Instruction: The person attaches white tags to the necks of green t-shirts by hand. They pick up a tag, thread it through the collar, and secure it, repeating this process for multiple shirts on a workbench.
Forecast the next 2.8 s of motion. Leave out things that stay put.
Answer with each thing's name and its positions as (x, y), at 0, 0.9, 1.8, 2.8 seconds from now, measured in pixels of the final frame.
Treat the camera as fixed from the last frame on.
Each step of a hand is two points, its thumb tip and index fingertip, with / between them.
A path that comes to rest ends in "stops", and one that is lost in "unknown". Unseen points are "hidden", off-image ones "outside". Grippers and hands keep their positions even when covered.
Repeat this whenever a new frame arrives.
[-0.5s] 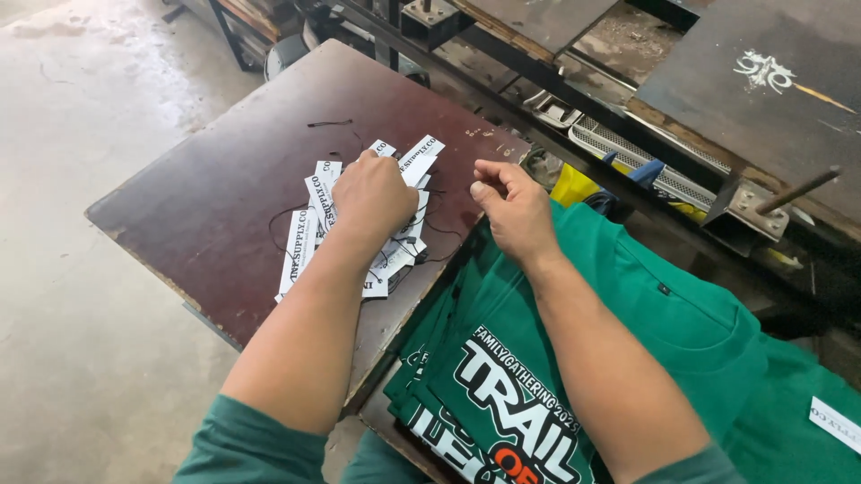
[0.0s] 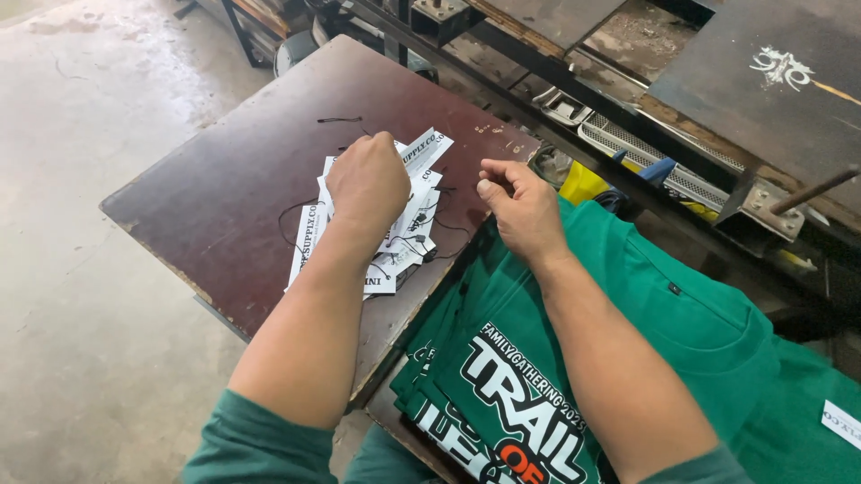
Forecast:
white hang tag with black string: hidden (415, 88) (347, 64) (565, 300)
left hand: (389, 166)/(385, 164) (403, 110)/(412, 118) (342, 89)/(354, 93) (551, 330)/(584, 266)
right hand: (481, 184)/(481, 165) (459, 212)/(452, 197) (491, 178)/(490, 185) (707, 321)/(703, 310)

